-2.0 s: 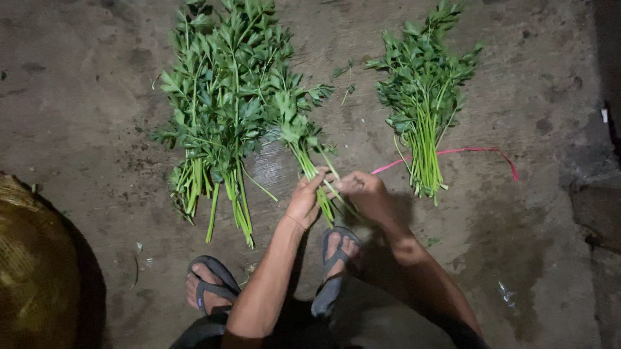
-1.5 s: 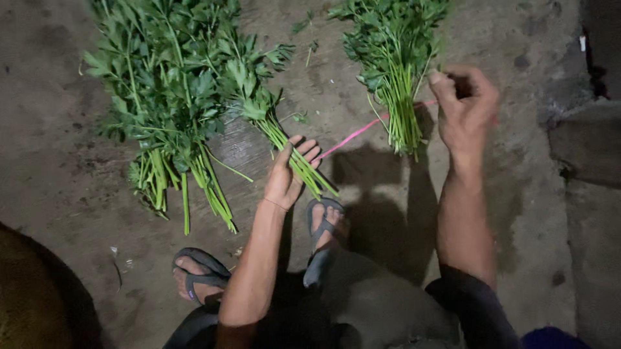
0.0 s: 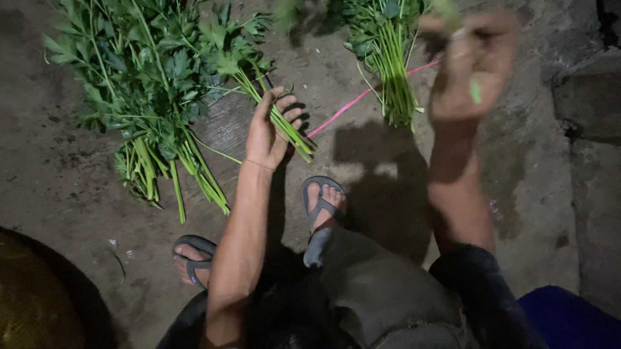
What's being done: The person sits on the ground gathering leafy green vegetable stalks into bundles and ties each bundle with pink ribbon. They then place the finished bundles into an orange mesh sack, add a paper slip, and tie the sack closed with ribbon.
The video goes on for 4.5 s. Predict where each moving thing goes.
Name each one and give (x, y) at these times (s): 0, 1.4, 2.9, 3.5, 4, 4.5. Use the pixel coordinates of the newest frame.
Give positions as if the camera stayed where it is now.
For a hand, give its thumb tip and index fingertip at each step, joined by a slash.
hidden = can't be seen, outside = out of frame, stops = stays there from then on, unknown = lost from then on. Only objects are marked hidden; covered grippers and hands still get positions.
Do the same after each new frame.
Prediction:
small handful of celery stalks: (247, 80) (271, 75) (272, 83) (272, 89) (267, 87) (278, 86)
left hand: (267, 95)/(281, 90) (293, 106)/(300, 105) (292, 111)/(305, 105) (281, 115)/(293, 111) (279, 115)/(291, 110) (292, 113)/(306, 109)
right hand: (452, 37)/(462, 21) (344, 90)/(343, 88) (313, 130)/(313, 134) unknown

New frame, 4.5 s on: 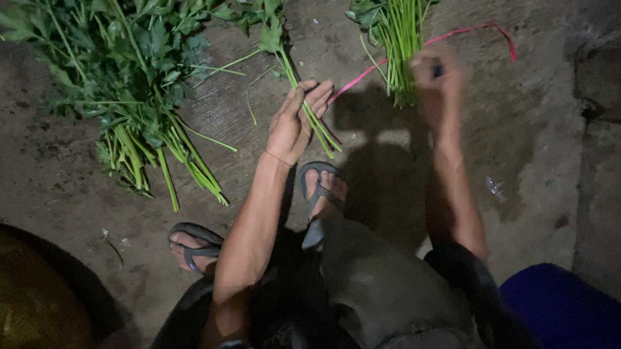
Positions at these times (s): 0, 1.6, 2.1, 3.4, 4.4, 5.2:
bundle of leafy celery stalks: (400, 17) (400, 17) (400, 17) (400, 17) outside (249, 9)
pink ribbon: (431, 41) (431, 41) (431, 41) (375, 66) (366, 110) (325, 97)
small handful of celery stalks: (282, 56) (268, 67) (281, 69) hidden hidden hidden
left hand: (299, 89)/(314, 84) (283, 88)/(298, 81) (294, 85)/(312, 79) (319, 112)/(313, 106) (387, 37)/(386, 36) (287, 77)/(287, 75)
right hand: (408, 66)/(409, 62) outside (337, 110)/(337, 108) (406, 28)/(413, 10) outside/(421, 3) (290, 60)/(289, 45)

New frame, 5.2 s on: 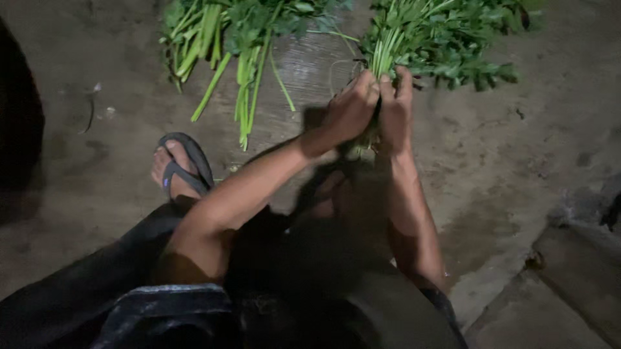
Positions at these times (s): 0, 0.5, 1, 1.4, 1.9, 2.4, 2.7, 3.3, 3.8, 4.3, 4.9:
bundle of leafy celery stalks: (417, 24) (396, 33) (366, 19) stops
large pile of leafy celery: (238, 19) (238, 19) (238, 19) outside outside outside outside stops
pink ribbon: (386, 127) (373, 104) (292, 81) stops
left hand: (373, 89)/(371, 86) (348, 88)/(345, 91) (161, 69)/(164, 61) outside outside outside (217, 60)/(222, 33) (226, 84)/(224, 74) (248, 49)/(252, 38) outside (284, 73)/(303, 73)
right hand: (385, 79)/(390, 66) (397, 109)/(405, 98) (379, 75)/(382, 38) outside outside (291, 24)/(303, 13) (263, 119)/(278, 101) (262, 29)/outside (265, 24)/(267, 5) (300, 42)/(331, 4) (288, 82)/(296, 76)

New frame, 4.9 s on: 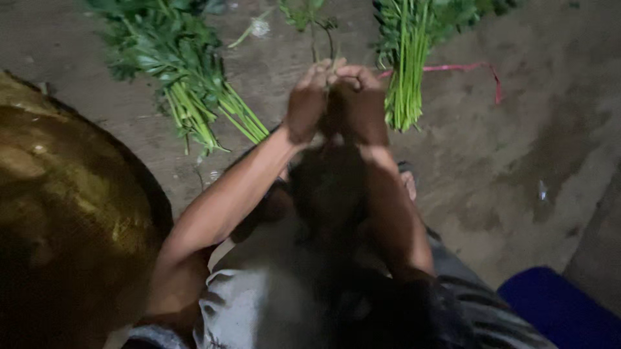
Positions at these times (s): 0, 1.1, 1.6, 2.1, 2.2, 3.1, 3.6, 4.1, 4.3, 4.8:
small handful of celery stalks: hidden hidden (237, 83) (240, 68) (238, 53) outside outside (308, 42) (310, 48) (305, 69)
right hand: (334, 81)/(337, 73) (398, 108)/(405, 102) (256, 130)/(273, 111) (260, 103)/(268, 90) (267, 92)/(267, 89) outside (342, 40)/(337, 39) (331, 105)/(334, 101) (358, 88)/(355, 91) (519, 114)/(522, 63)

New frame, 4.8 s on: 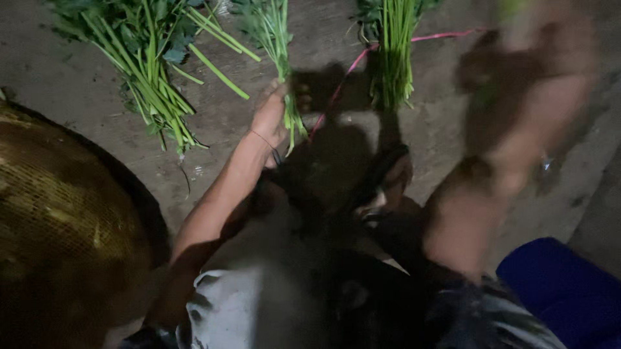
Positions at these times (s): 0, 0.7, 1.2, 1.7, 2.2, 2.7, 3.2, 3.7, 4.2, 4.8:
pink ribbon: (415, 39) (416, 40) (369, 48) stops
small handful of celery stalks: (278, 53) (279, 49) (270, 35) (286, 35) (286, 36) (285, 38) (280, 44) (280, 50) (281, 47) (259, 57)
left hand: (291, 81)/(296, 79) (289, 74)/(300, 77) (278, 64)/(289, 59) (298, 76)/(304, 74) (285, 73)/(295, 78) (292, 85)/(302, 85) (288, 88)/(297, 90) (293, 100)/(295, 88) (287, 85)/(290, 82) (261, 83)/(267, 80)
right hand: (498, 101)/(503, 37) (347, 92)/(363, 85) (309, 87)/(311, 85) (303, 90)/(311, 75) (312, 82)/(311, 77) (308, 94)/(314, 89) (300, 80)/(296, 84) (322, 62)/(316, 62) (320, 76)/(315, 74) (487, 46)/(492, 36)

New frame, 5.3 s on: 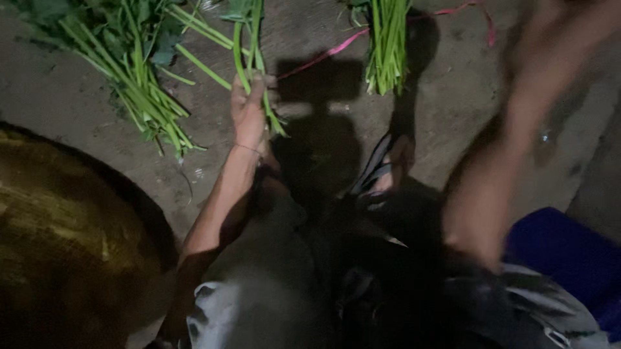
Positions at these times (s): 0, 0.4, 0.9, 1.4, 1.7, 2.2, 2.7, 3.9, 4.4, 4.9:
small handful of celery stalks: (249, 48) (269, 59) (267, 54) (262, 56) (260, 54) (266, 59) (278, 51) hidden (539, 22) (392, 23)
left hand: (259, 77)/(260, 75) (278, 86)/(285, 73) (274, 80)/(281, 68) (272, 79)/(282, 71) (272, 81)/(281, 70) (275, 74)/(287, 63) (301, 90)/(301, 72) (302, 112)/(317, 64) unknown
right hand: outside (368, 76)/(387, 57) (370, 46)/(359, 49) outside (402, 51)/(407, 48) (304, 104)/(304, 101) (299, 101)/(297, 83) (478, 128)/(470, 114) (553, 91)/(536, 102) (394, 76)/(402, 73)

